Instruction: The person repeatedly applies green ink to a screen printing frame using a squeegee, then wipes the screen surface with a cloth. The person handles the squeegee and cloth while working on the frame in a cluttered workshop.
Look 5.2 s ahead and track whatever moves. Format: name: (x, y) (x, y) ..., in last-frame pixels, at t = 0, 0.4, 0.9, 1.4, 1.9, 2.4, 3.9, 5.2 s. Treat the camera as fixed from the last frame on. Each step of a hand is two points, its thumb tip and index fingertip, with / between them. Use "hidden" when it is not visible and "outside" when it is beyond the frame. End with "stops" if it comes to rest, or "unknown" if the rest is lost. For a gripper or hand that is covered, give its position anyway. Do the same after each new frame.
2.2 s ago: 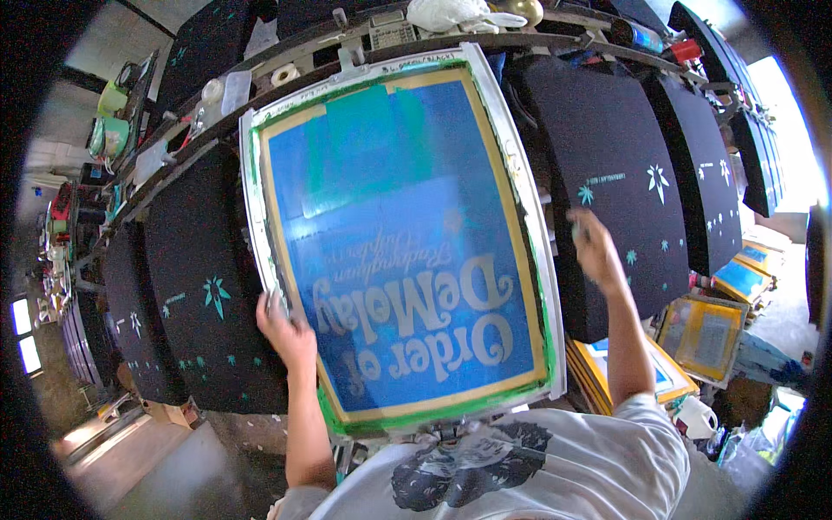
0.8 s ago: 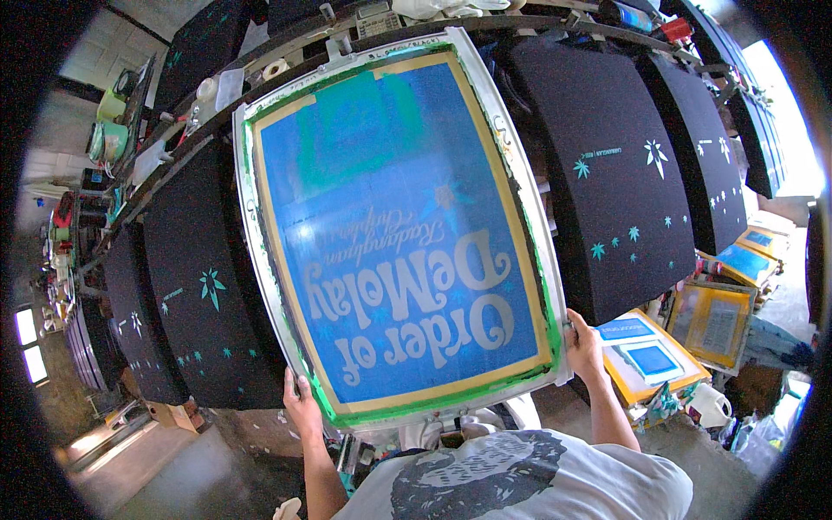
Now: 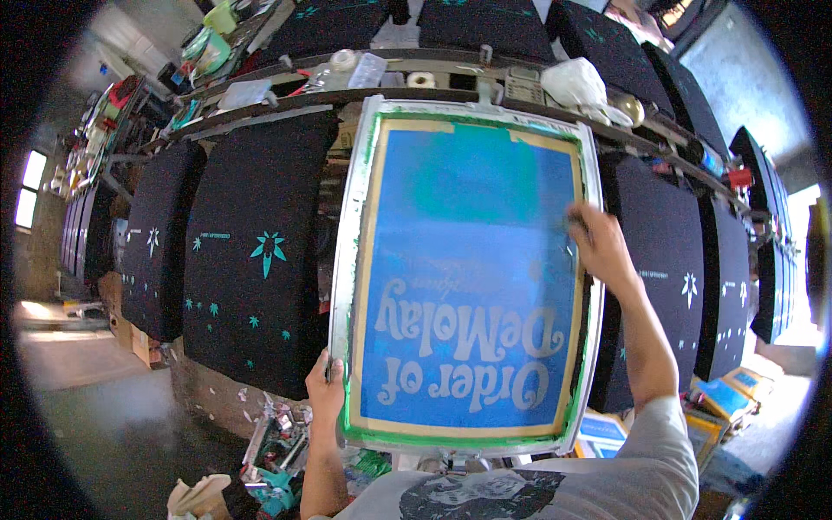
blue screen printing frame: (468, 276) (475, 259) (464, 259) (460, 254) (469, 259) (467, 266) (475, 262) (475, 283)
small metal pliers: (573, 231) (391, 65) (349, 80) (384, 77) (390, 75) (419, 68) (619, 120) (590, 404)
left hand: (337, 362)/(329, 350) (353, 307)/(338, 292) (355, 296)/(339, 280) (352, 296)/(338, 280) (355, 294)/(343, 279) (352, 298)/(335, 280) (512, 141)/(510, 121) (322, 365)/(322, 358)
right hand: (573, 228)/(573, 212) (393, 66)/(393, 55) (353, 84)/(346, 82) (382, 74)/(383, 66) (396, 73)/(395, 65) (427, 68)/(417, 56) (622, 116)/(624, 114) (585, 396)/(588, 387)

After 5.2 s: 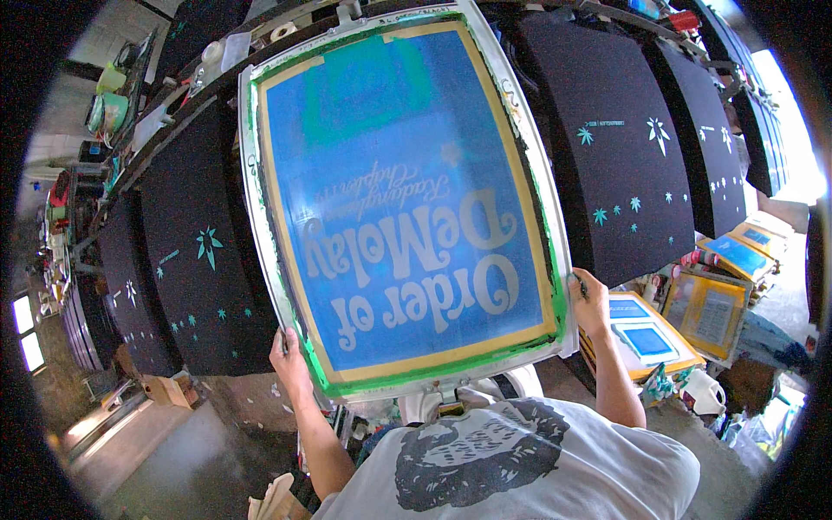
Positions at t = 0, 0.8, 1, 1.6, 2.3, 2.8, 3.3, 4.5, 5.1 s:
blue screen printing frame: (406, 192) (402, 195) (402, 188) (399, 188) (397, 169) (391, 167) (390, 167) (401, 184) (399, 169)
small metal pliers: (581, 287) (576, 292) (575, 288) (576, 287) outside outside outside (556, 248) (510, 3)
left hand: (288, 329)/(290, 322) (292, 330)/(292, 326) (292, 329)/(294, 324) (293, 329)/(291, 320) (354, 103)/(350, 81) (339, 71)/(337, 41) (340, 69)/(337, 42) (303, 293)/(292, 265) (358, 86)/(359, 63)
right hand: (572, 280)/(573, 268) (569, 283)/(568, 273) (569, 282)/(568, 270) (569, 281)/(567, 271) outside outside outside (574, 224)/(570, 224) outside

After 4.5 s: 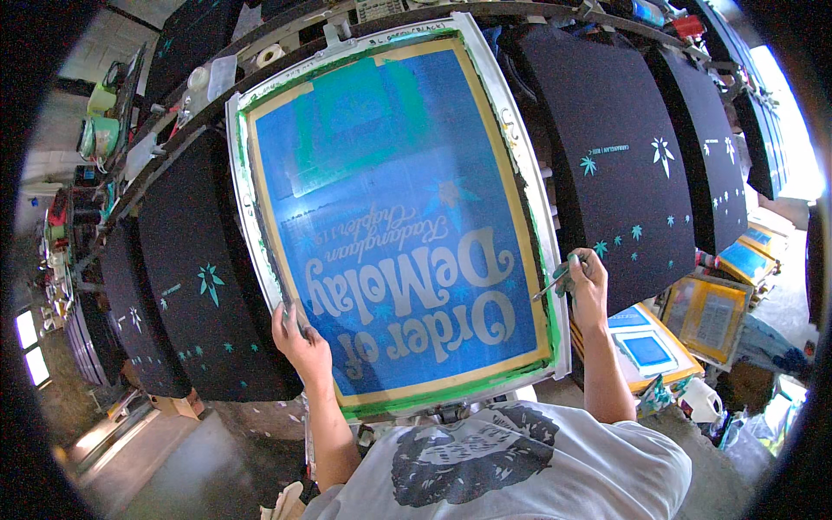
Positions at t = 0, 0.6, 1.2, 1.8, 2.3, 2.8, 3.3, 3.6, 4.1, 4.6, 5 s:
blue screen printing frame: (398, 214) (395, 204) (389, 196) (376, 213) (394, 220) stops
small metal pliers: (554, 281) (509, 20) outside (501, 10) (577, 300) (571, 323) stops
left hand: (306, 328)/(293, 303) (349, 117)/(349, 91) (375, 66)/(361, 50) (366, 78)/(359, 57) (296, 365)/(281, 355) (304, 369)/(287, 358) stops
right hand: (572, 257)/(569, 256) (512, 14)/(516, 6) outside outside (577, 290)/(574, 284) (568, 319)/(567, 302) stops

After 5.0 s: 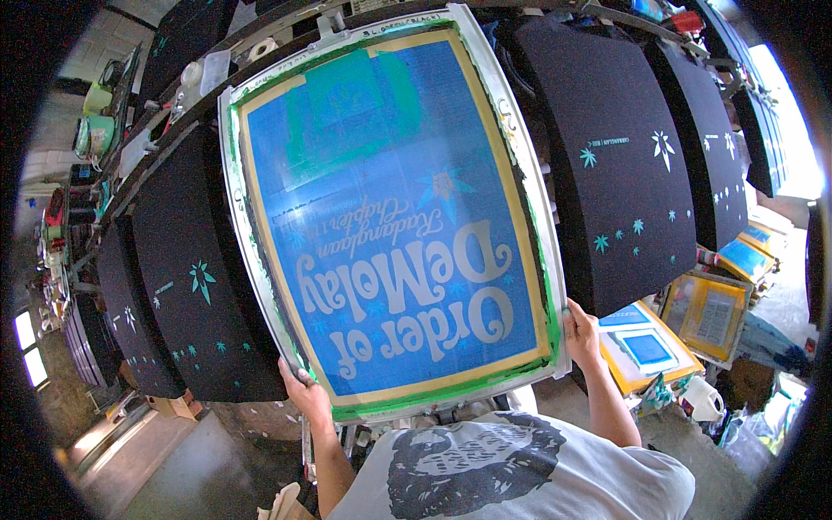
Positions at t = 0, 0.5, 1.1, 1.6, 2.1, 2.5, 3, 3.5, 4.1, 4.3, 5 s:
blue screen printing frame: (394, 214) (395, 215) (393, 215) (390, 217) (393, 213) (390, 212) (395, 206) (386, 202) (384, 196) (384, 195) (385, 204)
small metal pliers: (568, 321) (571, 320) (571, 321) (578, 291) (551, 175) (571, 229) (565, 137) outside outside outside outside
left hand: (299, 372)/(280, 357) (300, 373)/(281, 357) (300, 374)/(282, 358) (300, 375)/(283, 359) (300, 377)/(283, 360) (299, 377)/(281, 360) (310, 237)/(306, 221) (323, 87)/(320, 55) (324, 87)/(321, 54) (324, 87)/(321, 54) (337, 76)/(332, 46)
right hand: (566, 313)/(564, 298) (567, 315)/(564, 298) (568, 314)/(564, 298) (581, 285)/(577, 272) (552, 179)/(546, 166) (567, 231)/(564, 217) (572, 131)/(573, 118) outside outside outside outside

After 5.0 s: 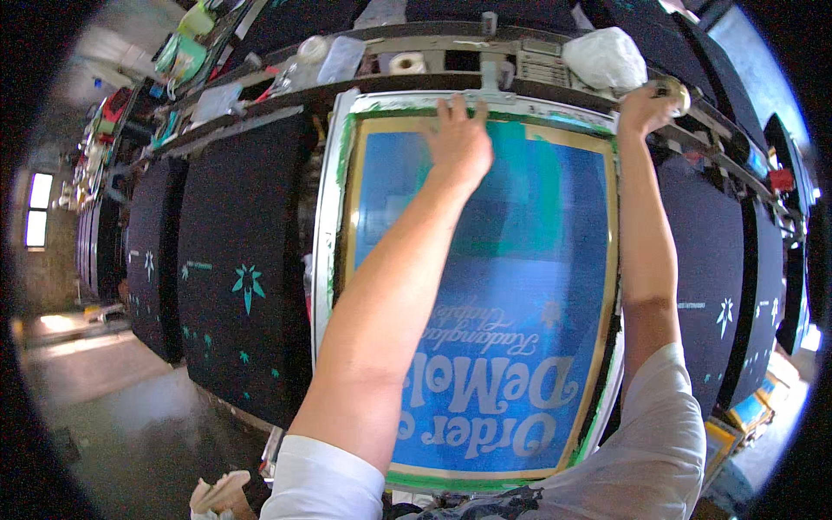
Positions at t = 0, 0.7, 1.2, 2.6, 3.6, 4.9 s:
blue screen printing frame: (471, 292) (484, 279) (487, 280) (471, 310) (475, 310) (471, 302)
small metal pliers: (654, 94) (355, 62) (321, 73) hidden hidden hidden
left hand: (473, 137)/(479, 101) (467, 131)/(468, 101) (479, 132)/(477, 110) (320, 406)/(312, 391) (319, 408)/(310, 393) (316, 413)/(306, 399)
right hand: (642, 78)/(656, 82) (351, 58)/(356, 50) (326, 80)/(328, 74) (592, 430)/(599, 414) (592, 438)/(601, 415) (588, 444)/(599, 418)

